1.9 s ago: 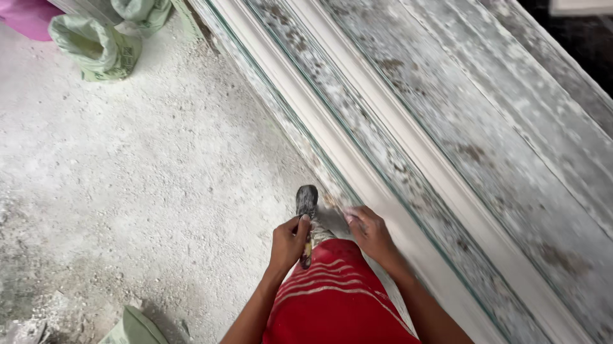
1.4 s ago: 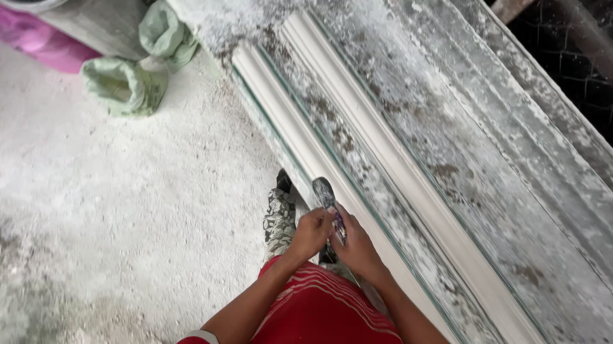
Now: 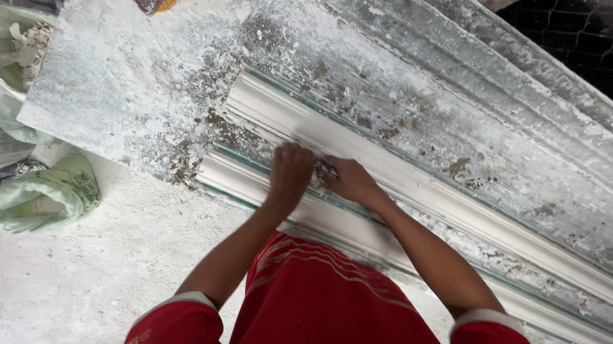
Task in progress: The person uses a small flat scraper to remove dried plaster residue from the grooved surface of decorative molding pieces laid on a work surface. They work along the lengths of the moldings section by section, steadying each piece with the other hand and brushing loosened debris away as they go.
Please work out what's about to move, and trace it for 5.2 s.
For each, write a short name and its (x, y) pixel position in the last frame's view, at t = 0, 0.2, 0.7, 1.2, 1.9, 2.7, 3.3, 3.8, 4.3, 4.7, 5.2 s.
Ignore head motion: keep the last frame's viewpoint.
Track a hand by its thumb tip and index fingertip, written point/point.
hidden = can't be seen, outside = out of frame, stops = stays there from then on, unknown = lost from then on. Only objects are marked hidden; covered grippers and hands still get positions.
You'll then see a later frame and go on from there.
small flat metal scraper: (318, 165) (345, 183) (303, 163) (286, 143) (294, 147) (236, 129) (261, 147) (291, 140) (307, 149) (326, 157) (352, 170)
left hand: (306, 165)/(302, 158) (328, 178)/(326, 166) (285, 166)/(288, 142) (257, 162)/(248, 145) (261, 161)/(253, 145) (250, 161)/(243, 144) (254, 152)/(271, 142) (281, 141)/(290, 140) (284, 143)/(293, 142) (301, 150)/(313, 148) (330, 162)/(343, 163)
right hand: (329, 177)/(325, 166) (350, 192)/(346, 176) (311, 175)/(310, 155) (295, 158)/(299, 144) (300, 160)/(301, 146) (254, 147)/(254, 136) (409, 225)/(412, 220) (419, 230)/(437, 228) stops

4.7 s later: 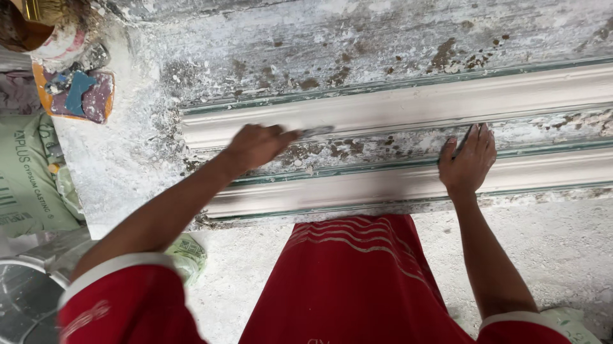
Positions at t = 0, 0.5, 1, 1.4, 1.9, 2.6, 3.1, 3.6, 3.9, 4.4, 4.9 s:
small flat metal scraper: (305, 133) (335, 129) (245, 150) (266, 152) (342, 140) (387, 128) (367, 125) (236, 147) (263, 144) (416, 122) (385, 123)
left hand: (277, 143)/(288, 133) (309, 136)/(323, 128) (217, 160)/(242, 146) (245, 159)/(272, 147) (327, 149)/(345, 137) (370, 143)/(375, 139) (340, 138)/(356, 129) (219, 154)/(238, 144) (249, 155)/(265, 143) (387, 132)/(403, 122) (371, 136)/(385, 121)
right hand: (454, 141)/(476, 126) (452, 140)/(476, 125) (453, 143)/(475, 127) (454, 141)/(478, 126) (454, 141)/(475, 124) (453, 142)/(475, 127) (448, 144)/(471, 129) (448, 143)/(472, 128) (450, 143)/(474, 128) (447, 141)/(471, 128) (492, 154)/(511, 140)

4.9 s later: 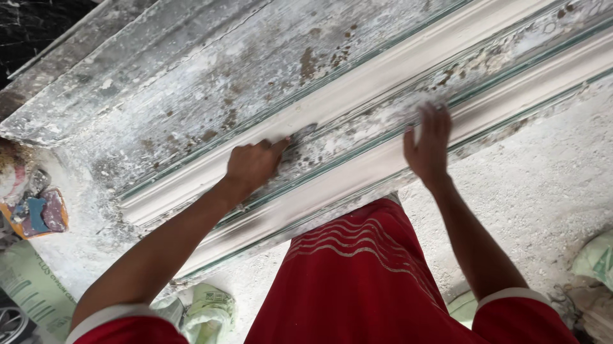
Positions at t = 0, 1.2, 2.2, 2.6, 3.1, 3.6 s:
small flat metal scraper: (292, 139) (398, 74) (415, 87) (378, 102) (551, 21) (397, 80)
left hand: (284, 155)/(293, 136) (378, 96)/(392, 74) (407, 107)/(410, 99) (367, 122)/(372, 111) (536, 50)/(541, 33) (388, 96)/(385, 76)
right hand: (409, 125)/(419, 105) (482, 65)/(493, 46) (453, 100)/(466, 79) (500, 76)/(515, 55) (572, 21)/outside (558, 23)/outside

